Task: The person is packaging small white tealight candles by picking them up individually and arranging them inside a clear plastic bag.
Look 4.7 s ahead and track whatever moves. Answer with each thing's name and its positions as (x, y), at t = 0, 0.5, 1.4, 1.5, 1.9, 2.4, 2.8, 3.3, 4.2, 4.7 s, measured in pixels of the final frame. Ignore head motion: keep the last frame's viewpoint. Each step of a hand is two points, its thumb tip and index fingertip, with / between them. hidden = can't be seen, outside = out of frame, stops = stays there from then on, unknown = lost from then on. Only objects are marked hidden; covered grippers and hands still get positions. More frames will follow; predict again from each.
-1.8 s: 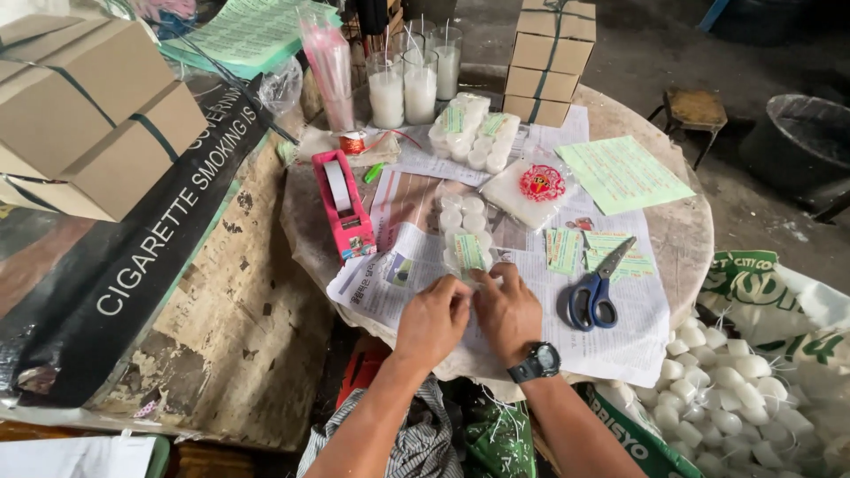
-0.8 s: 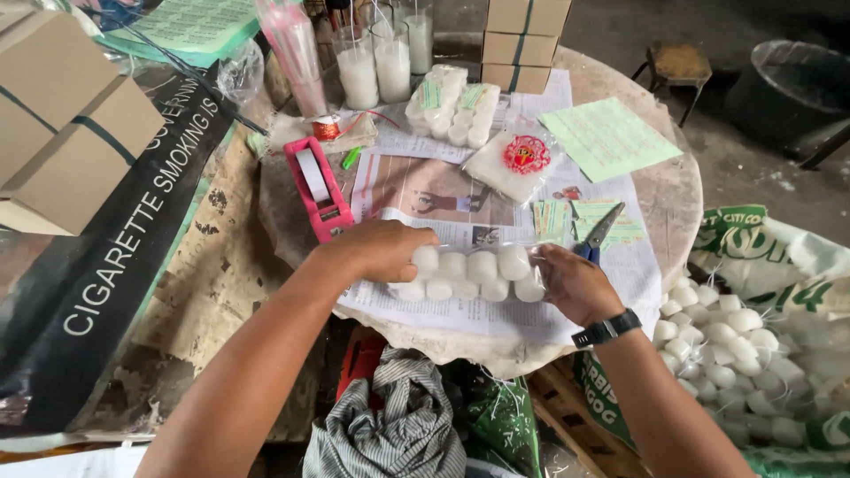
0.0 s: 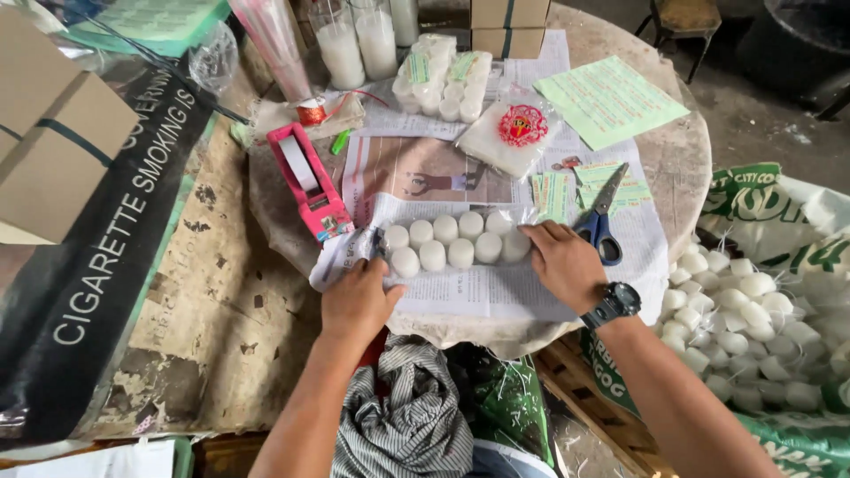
left hand: (400, 290)/(382, 278) (367, 268)/(362, 269) (392, 286)/(379, 282) (395, 287)/(381, 283) (388, 283)/(377, 284) (393, 274)/(378, 272) (409, 266)/(389, 265) (453, 274)/(435, 254) (388, 262)/(377, 265) (409, 273)/(403, 265)
right hand: (537, 247)/(522, 228) (537, 232)/(519, 218) (528, 250)/(510, 232) (526, 248)/(509, 228) (517, 253)/(507, 222) (518, 234)/(508, 204) (524, 234)/(513, 216) (524, 235)/(513, 214) (482, 277)/(481, 262) (458, 273)/(457, 269)

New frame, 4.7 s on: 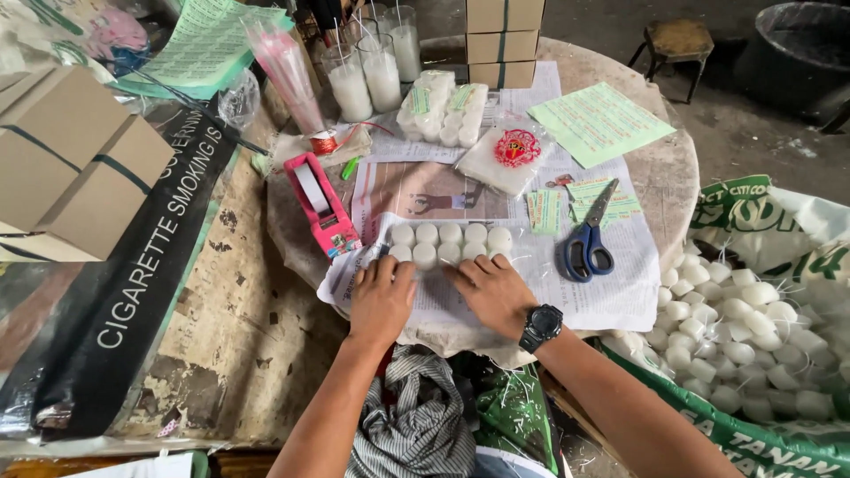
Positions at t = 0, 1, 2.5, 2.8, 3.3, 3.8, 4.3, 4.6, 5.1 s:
clear plastic bag of white tealight candles: (449, 244) (451, 253) (453, 258) (451, 258) (453, 261) (451, 266) stops
left hand: (413, 283)/(406, 275) (396, 282)/(395, 281) (407, 279)/(398, 281) (403, 279)/(394, 277) (402, 279)/(394, 282) (405, 284)/(401, 283) (406, 277)/(404, 281) (405, 277)/(399, 280) (405, 287)/(401, 281)
right hand: (458, 281)/(457, 278) (523, 277)/(522, 281) (517, 276)/(521, 277) (511, 274)/(511, 268) (511, 273)/(514, 275) (508, 279)/(504, 267) (510, 271)/(506, 276) stops

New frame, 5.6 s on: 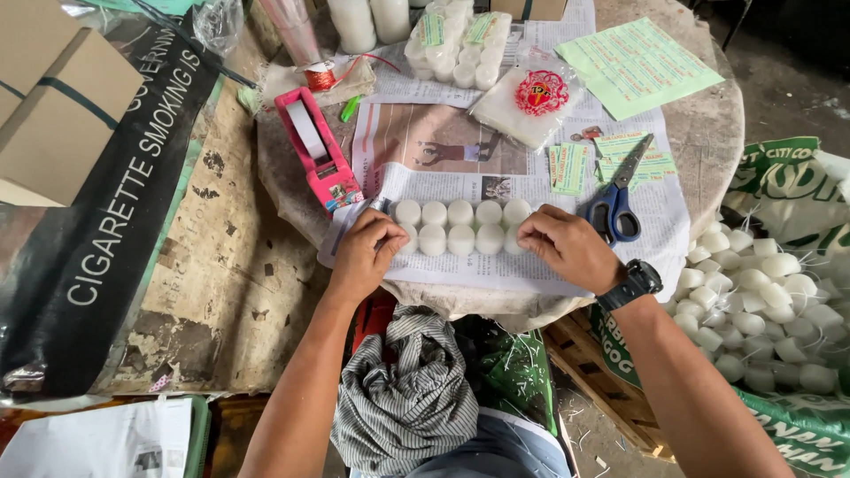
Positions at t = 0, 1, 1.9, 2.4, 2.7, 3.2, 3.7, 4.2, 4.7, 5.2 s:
left hand: (403, 233)/(402, 237) (403, 236)/(400, 236) (403, 239)/(401, 236) (405, 243)/(398, 240) (404, 240)/(399, 241) (399, 238)/(395, 242) (394, 228)/(393, 231) (398, 223)/(391, 228) (322, 170)/(308, 174) (313, 140)/(310, 144)
right hand: (520, 234)/(525, 237) (541, 259)/(543, 233) (525, 247)/(522, 249) (524, 243)/(528, 243) (526, 239)/(531, 239) (524, 238)/(528, 231) (523, 222)/(521, 196) stops

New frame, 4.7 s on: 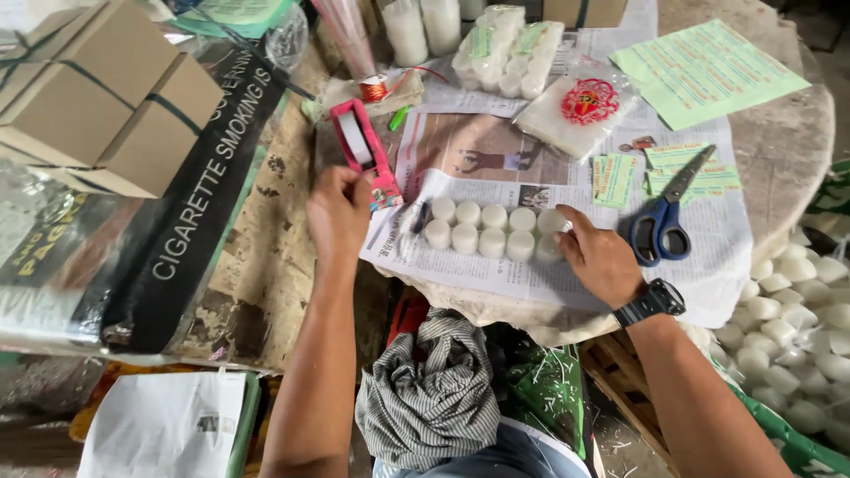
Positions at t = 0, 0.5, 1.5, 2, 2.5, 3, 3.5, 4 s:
left hand: (368, 176)/(355, 179) (363, 148)/(361, 152) (562, 256)/(560, 254) (549, 240)/(539, 239) (564, 262)/(562, 235) (569, 278)/(558, 224) (551, 260)/(549, 237) (488, 241)/(480, 215)

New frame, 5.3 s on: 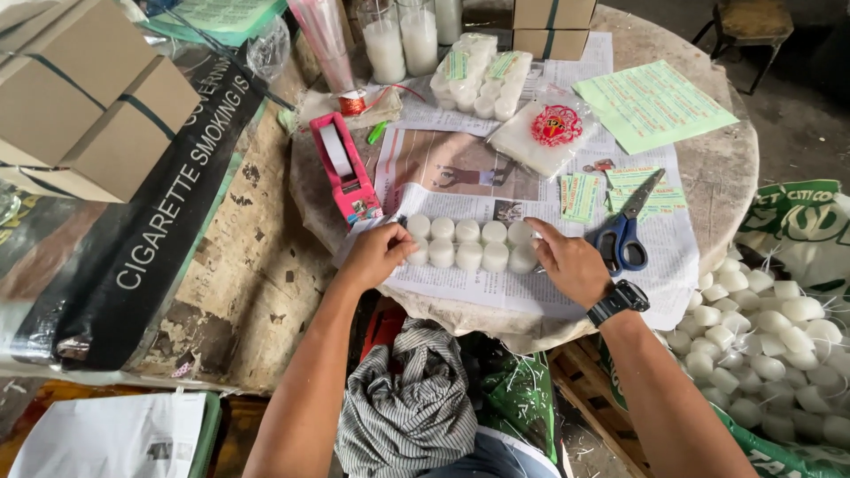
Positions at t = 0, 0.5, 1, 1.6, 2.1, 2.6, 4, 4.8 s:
left hand: (415, 248)/(410, 249) (413, 245)/(405, 251) (413, 245)/(405, 250) (412, 245)/(406, 251) (409, 242)/(399, 246) (351, 184)/(339, 191) (415, 250)/(415, 244) (425, 225)/(409, 228)
right hand: (540, 244)/(531, 221) (537, 246)/(527, 223) (538, 243)/(524, 219) (457, 271)/(432, 248) (459, 277)/(434, 246) (462, 278)/(437, 247) (461, 282)/(438, 249) (462, 286)/(436, 252)

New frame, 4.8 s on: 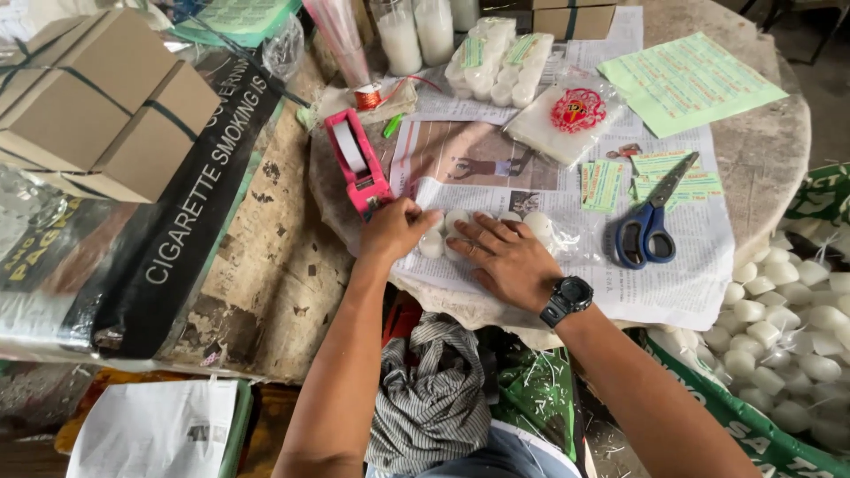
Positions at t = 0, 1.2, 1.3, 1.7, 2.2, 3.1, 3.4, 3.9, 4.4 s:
left hand: (438, 214)/(424, 217) (436, 249)/(423, 225) (432, 249)/(423, 228) (359, 170)/(347, 187) (377, 200)/(377, 201) (466, 257)/(473, 257) (484, 249)/(487, 251) (492, 257)/(482, 245) (485, 243)/(477, 243)
right hand: (476, 275)/(448, 241) (472, 274)/(445, 241) (471, 275)/(445, 243) (474, 277)/(447, 242) (474, 277)/(449, 244) (506, 271)/(495, 251) (513, 270)/(498, 246) (518, 269)/(504, 248) (521, 269)/(509, 245)

